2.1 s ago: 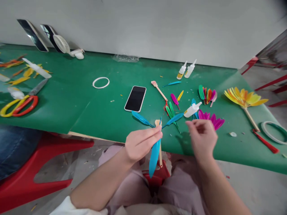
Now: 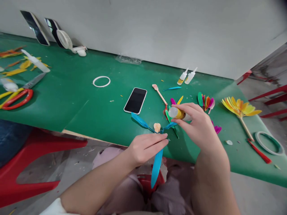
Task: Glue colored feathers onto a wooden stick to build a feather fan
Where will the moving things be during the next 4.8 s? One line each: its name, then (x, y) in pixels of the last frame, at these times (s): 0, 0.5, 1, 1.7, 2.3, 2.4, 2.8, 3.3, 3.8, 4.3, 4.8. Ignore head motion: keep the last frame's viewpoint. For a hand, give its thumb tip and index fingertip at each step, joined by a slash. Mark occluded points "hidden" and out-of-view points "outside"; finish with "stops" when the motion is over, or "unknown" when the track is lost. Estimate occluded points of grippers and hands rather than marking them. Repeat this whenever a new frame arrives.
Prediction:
blue feather: (157, 165) (156, 165) (154, 166) (154, 170) (153, 168) (153, 168) (153, 169) (152, 169) (152, 169) (151, 170) (149, 169)
glue bottle with yellow label: (178, 113) (184, 113) (184, 111) (184, 118) (186, 117) (189, 115) (185, 119) (185, 116) (186, 113) (187, 112) (191, 112)
left hand: (160, 149)/(168, 143) (158, 148)/(173, 143) (160, 150)/(167, 145) (161, 153)/(168, 148) (160, 152)/(167, 148) (160, 151)/(167, 147) (161, 152)/(167, 147) (160, 152)/(167, 148) (161, 153)/(168, 149) (162, 155)/(168, 150) (159, 155)/(167, 150)
right hand: (174, 119)/(172, 107) (174, 116)/(182, 106) (189, 110)/(184, 97) (181, 124)/(186, 107) (185, 123)/(192, 105) (187, 122)/(195, 105) (181, 125)/(187, 107) (183, 122)/(190, 106) (183, 115)/(190, 102) (183, 115)/(192, 102) (186, 114)/(195, 103)

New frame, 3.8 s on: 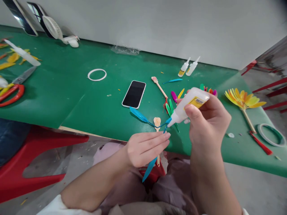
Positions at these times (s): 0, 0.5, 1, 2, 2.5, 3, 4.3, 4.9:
blue feather: (152, 165) (151, 166) (149, 165) (148, 165) (150, 164) (149, 167) (120, 93) (142, 107)
glue bottle with yellow label: (189, 105) (191, 103) (195, 103) (194, 103) (192, 105) (193, 104) (194, 107) (192, 108)
left hand: (162, 148)/(169, 144) (162, 150)/(169, 145) (159, 151)/(168, 145) (157, 149)/(165, 143) (157, 148)/(165, 143) (156, 149)/(165, 145) (122, 91)/(124, 91) (141, 104)/(139, 101)
right hand: (186, 107)/(194, 92) (186, 107)/(196, 92) (190, 106)/(201, 93) (193, 103)/(204, 93) (191, 105)/(200, 93) (187, 108)/(209, 93) (186, 111)/(190, 107) (198, 121)/(202, 113)

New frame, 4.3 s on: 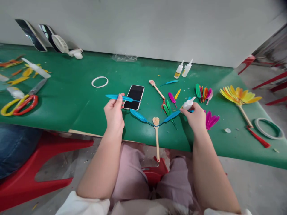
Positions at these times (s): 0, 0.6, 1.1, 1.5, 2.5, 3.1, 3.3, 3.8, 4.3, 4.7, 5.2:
blue feather: (120, 97) (140, 109) (144, 113) (144, 114) (144, 114) (143, 114) (142, 115) stops
left hand: (122, 95)/(124, 95) (140, 105)/(138, 103) (142, 108)/(140, 106) (142, 109)/(140, 107) (142, 109)/(141, 107) (139, 108)/(139, 106) (136, 107)/(136, 104) (128, 102)/(130, 99) (137, 109)/(133, 100) stops
right hand: (181, 109)/(185, 106) (191, 118)/(194, 110) (156, 133)/(156, 124) (156, 133)/(156, 124) (155, 133)/(156, 125) stops

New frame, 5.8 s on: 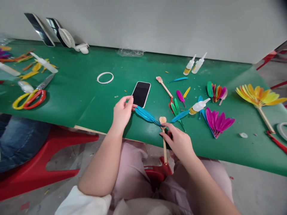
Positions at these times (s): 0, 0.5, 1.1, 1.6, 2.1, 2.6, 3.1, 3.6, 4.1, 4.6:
glue bottle with yellow label: (198, 107) (198, 107) (198, 107) (200, 106) (250, 113) (208, 110) (204, 111) (201, 109) (218, 109) (169, 111)
green feather: (174, 109) (174, 109) (174, 109) (174, 109) (174, 109) (179, 107) (170, 97) (175, 100) (147, 103) (122, 99)
blue feather: (200, 100) (200, 100) (200, 100) (200, 100) (200, 100) (205, 106) (192, 105) (194, 105) (198, 97) (153, 113)
left hand: (133, 98)/(134, 97) (144, 107)/(140, 98) (144, 108)/(141, 99) (147, 107)/(143, 98) (160, 101)/(159, 89) (179, 102)/(180, 93) (171, 87)/(171, 81) (176, 91)/(177, 84) (144, 94)/(141, 87) (111, 97)/(105, 94)
right hand: (162, 133)/(162, 126) (162, 133)/(162, 126) (162, 133)/(161, 126) (201, 109)/(204, 107) (252, 108)/(246, 108) (205, 116)/(210, 112) (203, 118)/(205, 112) (199, 115)/(203, 110) (199, 112)/(206, 108) (162, 120)/(167, 115)

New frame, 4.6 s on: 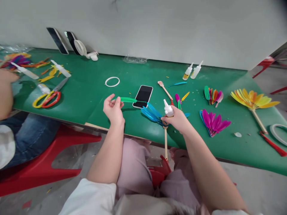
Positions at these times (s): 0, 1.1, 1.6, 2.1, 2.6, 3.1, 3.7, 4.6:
glue bottle with yellow label: (169, 110) (201, 107) (209, 109) (208, 109) (211, 108) (189, 114) (196, 114) (206, 113)
green feather: (128, 100) (148, 105) (153, 112) (154, 113) (154, 109) (162, 105) (163, 105) (160, 151)
blue feather: (155, 112) (183, 100) (191, 101) (191, 101) (195, 104) (197, 102) stops
left hand: (120, 97)/(114, 94) (141, 98)/(134, 90) (149, 105)/(142, 94) (150, 106)/(143, 94) (149, 101)/(139, 89) (156, 97)/(147, 87) (156, 98)/(146, 88) (170, 136)/(178, 134)
right hand: (162, 118)/(167, 114) (186, 111)/(193, 110) (194, 112)/(202, 111) (193, 112)/(201, 111) (196, 111)/(201, 108) (176, 119)/(182, 115) (180, 116)/(185, 115) (205, 113)/(209, 108)

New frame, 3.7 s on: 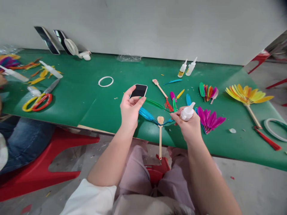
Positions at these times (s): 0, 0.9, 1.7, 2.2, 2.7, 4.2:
glue bottle with yellow label: (187, 113) (198, 111) (198, 125) (201, 127) stops
green feather: (155, 104) (151, 151) (152, 156) (152, 156) (152, 155) (151, 154)
left hand: (146, 98)/(137, 87) (161, 136)/(168, 134) (167, 143)/(174, 141) (167, 143)/(174, 141) (167, 143)/(174, 141) (166, 142)/(172, 139)
right hand: (172, 115)/(178, 113) (197, 111)/(201, 106) (196, 118)/(201, 118) (198, 119)/(201, 119) (196, 119)/(201, 119) (196, 122)/(202, 119)

